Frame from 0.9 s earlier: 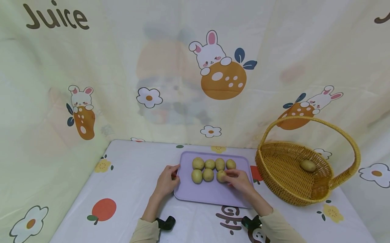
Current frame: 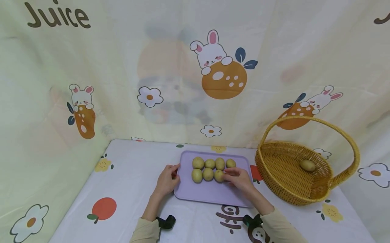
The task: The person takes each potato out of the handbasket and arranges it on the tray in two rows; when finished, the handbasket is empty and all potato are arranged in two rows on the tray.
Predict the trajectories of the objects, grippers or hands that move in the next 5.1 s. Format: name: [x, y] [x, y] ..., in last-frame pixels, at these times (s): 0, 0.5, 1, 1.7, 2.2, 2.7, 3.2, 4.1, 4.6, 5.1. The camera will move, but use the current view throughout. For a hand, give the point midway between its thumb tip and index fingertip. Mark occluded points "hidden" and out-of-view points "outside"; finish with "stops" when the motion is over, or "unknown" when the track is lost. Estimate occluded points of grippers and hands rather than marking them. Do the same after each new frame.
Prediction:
small yellow potato: [308, 165] [308, 165] [308, 165] [308, 165] [308, 164] [308, 163] [303, 167] [292, 171] [285, 174] [280, 171]
right hand: [229, 171] [236, 167] [253, 156] [277, 149] [295, 156] [310, 158] [310, 160] [298, 166] [293, 168] [286, 167]

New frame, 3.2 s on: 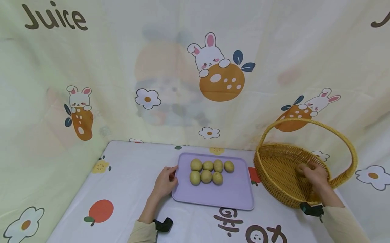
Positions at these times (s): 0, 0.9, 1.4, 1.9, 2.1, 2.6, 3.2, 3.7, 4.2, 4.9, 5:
small yellow potato: [301, 169] [291, 173] [283, 176] [278, 173] [276, 173] [273, 169] [272, 165] [269, 163] [264, 162] [244, 167] [241, 169]
right hand: [308, 162] [296, 168] [291, 170] [284, 169] [283, 168] [280, 165] [279, 160] [276, 159] [271, 157] [251, 163] [247, 164]

